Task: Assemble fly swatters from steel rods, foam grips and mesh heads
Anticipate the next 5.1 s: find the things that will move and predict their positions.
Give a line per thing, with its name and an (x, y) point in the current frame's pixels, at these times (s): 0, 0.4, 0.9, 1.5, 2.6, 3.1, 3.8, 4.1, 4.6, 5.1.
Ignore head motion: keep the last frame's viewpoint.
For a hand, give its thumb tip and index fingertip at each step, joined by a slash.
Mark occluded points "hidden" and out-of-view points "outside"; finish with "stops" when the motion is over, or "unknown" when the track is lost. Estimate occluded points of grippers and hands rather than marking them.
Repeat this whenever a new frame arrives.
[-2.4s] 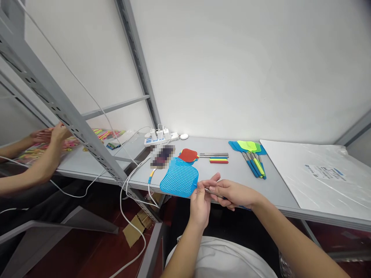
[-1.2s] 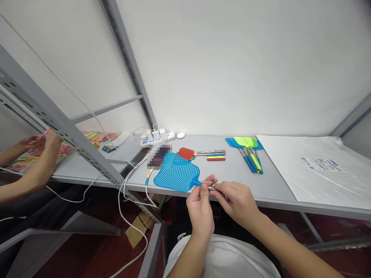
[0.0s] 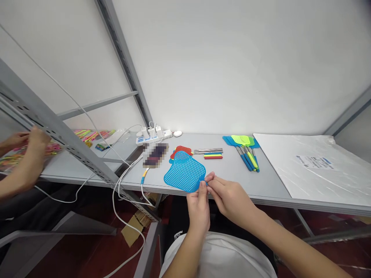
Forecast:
blue fly swatter with telescopic steel rod: (203, 181) (199, 181) (192, 186) (203, 184) (200, 186) (190, 193) (181, 175) (194, 160) (202, 157) (197, 154)
left hand: (203, 182)/(210, 176) (200, 183)/(206, 179) (184, 181)/(193, 183) (190, 179)/(198, 174) (185, 179)/(194, 183) (140, 180)/(151, 183) (174, 167)/(183, 175) (189, 152)/(199, 157) (214, 152)/(222, 158) (205, 149)/(212, 152)
right hand: (211, 188)/(206, 190) (208, 188)/(204, 188) (205, 192)/(212, 201) (219, 191)/(214, 188) (220, 192)/(227, 196) (255, 207)/(264, 213) (272, 189)/(281, 192) (292, 181)/(303, 186) (280, 179)/(286, 184) (277, 183)/(280, 186)

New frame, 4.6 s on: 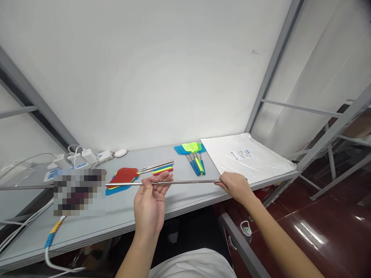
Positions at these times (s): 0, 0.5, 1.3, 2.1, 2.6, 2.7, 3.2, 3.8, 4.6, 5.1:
blue fly swatter with telescopic steel rod: (136, 184) (131, 181) (134, 173) (166, 179) (168, 174) (171, 170) (202, 151) (199, 159) stops
left hand: (146, 177)/(158, 179) (136, 175)/(148, 176) (105, 170)/(121, 172) (138, 174)/(146, 171) (155, 163)/(163, 165) (157, 158)/(166, 162) (177, 158)/(184, 159) (162, 168)/(167, 166) (161, 166)/(167, 167) (161, 165)/(167, 168)
right hand: (217, 182)/(224, 184) (216, 186)/(220, 187) (201, 192)/(207, 198) (183, 191)/(187, 200) (175, 183)/(176, 197) (177, 178)/(179, 188) (198, 154)/(198, 160) (195, 154)/(196, 155) stops

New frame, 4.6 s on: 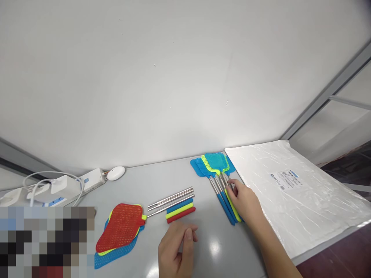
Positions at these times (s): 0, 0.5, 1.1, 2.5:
left hand: (188, 232)/(198, 232) (188, 229)/(196, 230) (177, 239)/(182, 234) (182, 258)/(178, 231)
right hand: (228, 186)/(228, 184) (232, 191)/(230, 187) (237, 216)/(228, 192) (170, 203)/(169, 198)

